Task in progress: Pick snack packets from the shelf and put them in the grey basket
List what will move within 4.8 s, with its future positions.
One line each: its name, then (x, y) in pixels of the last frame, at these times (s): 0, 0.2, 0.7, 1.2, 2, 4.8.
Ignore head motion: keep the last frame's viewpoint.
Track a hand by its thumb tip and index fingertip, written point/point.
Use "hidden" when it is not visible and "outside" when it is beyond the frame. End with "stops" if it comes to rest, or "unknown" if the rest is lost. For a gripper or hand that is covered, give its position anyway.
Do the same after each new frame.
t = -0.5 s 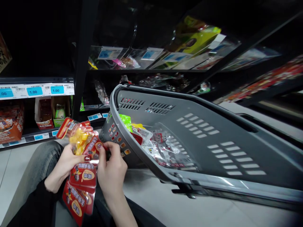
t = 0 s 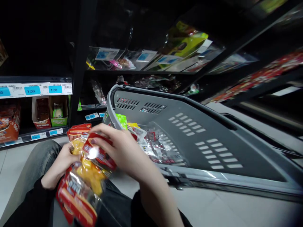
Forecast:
bunch of red snack packets: (76, 161) (75, 178) (73, 158) (69, 156) (67, 157) hidden
red and yellow snack packet: (88, 177) (83, 156) (96, 152) (114, 147) (110, 148) (96, 159)
left hand: (88, 158)/(88, 144) (88, 157)/(87, 145) (78, 146)/(77, 140) (76, 146)/(74, 138) (74, 147)/(72, 136) unknown
right hand: (96, 136)/(92, 136) (88, 125)/(89, 122) (80, 146)/(81, 139) (124, 155)/(119, 143) (119, 153)/(115, 143) (100, 146)/(100, 160)

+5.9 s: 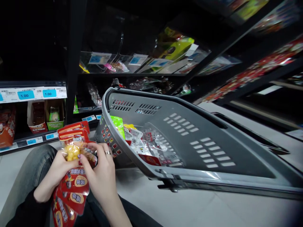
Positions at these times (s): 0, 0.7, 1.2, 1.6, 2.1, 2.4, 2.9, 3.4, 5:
bunch of red snack packets: (72, 172) (70, 177) (68, 167) (67, 168) (66, 169) (65, 169) (66, 169) (65, 170) (60, 173)
red and yellow snack packet: hidden (99, 150) (119, 171) (87, 168) (94, 150) (97, 150) (99, 150) (102, 149) (89, 151)
left hand: (84, 161)/(83, 152) (85, 175)/(87, 149) (79, 160)/(80, 142) unknown
right hand: (85, 153)/(87, 149) (111, 154)/(111, 156) (134, 175)/(123, 158) (104, 167)/(100, 169) (103, 153)/(100, 156) (105, 157)/(101, 159) (109, 156)/(105, 158) (111, 154)/(107, 156) (103, 161)/(93, 158)

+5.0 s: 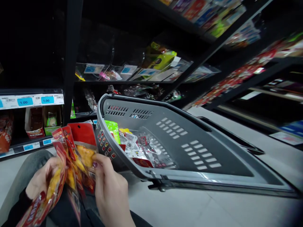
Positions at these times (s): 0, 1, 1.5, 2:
bunch of red snack packets: (57, 178) (66, 174) (68, 176) (69, 176)
left hand: (47, 187)/(60, 164) (65, 185)/(76, 156) (69, 184)/(80, 158) (73, 183)/(80, 158)
right hand: (98, 163)/(89, 161) (84, 164)/(81, 151) (87, 164)/(81, 151) (89, 156)/(81, 142)

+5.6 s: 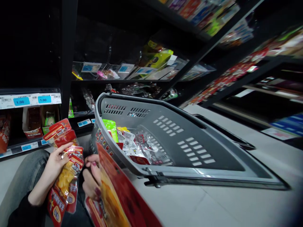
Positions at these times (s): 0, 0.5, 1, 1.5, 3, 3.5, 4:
bunch of red snack packets: (65, 170) (60, 178) (53, 190) (61, 179) (38, 138) (46, 135) (72, 158)
red and yellow snack packet: hidden (86, 195) (82, 161) hidden hidden hidden hidden
red and yellow snack packet: hidden hidden hidden hidden (64, 168) (86, 176) (81, 169)

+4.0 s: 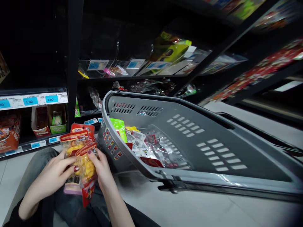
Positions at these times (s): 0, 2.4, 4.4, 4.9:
bunch of red snack packets: (79, 158) (74, 149) hidden (64, 147)
red and yellow snack packet: (88, 169) (105, 177) (88, 149) (83, 142)
left hand: (74, 165)/(81, 159) (73, 146)/(75, 150) unknown
right hand: (87, 149)/(84, 148) (135, 175)/(117, 163) (98, 169)/(86, 166) (94, 160)/(87, 160)

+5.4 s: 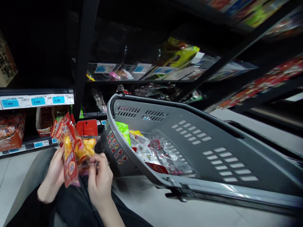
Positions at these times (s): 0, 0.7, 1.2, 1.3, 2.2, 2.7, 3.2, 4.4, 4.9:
bunch of red snack packets: (70, 148) (75, 158) (82, 181) (84, 184) (87, 180) (69, 145) (76, 161) (74, 164) (77, 163)
red and yellow snack packet: hidden hidden hidden hidden hidden (83, 160) (100, 157) (97, 158) (137, 186)
left hand: (66, 145)/(71, 142) (73, 149)/(74, 147) (80, 178)/(81, 188) (81, 183)/(84, 194) (89, 166)/(92, 171) (77, 149)/(81, 151) (83, 155)/(88, 155) (83, 155)/(86, 154) (82, 154)/(86, 153)
right hand: (95, 163)/(89, 163) (95, 176)/(95, 176) unknown

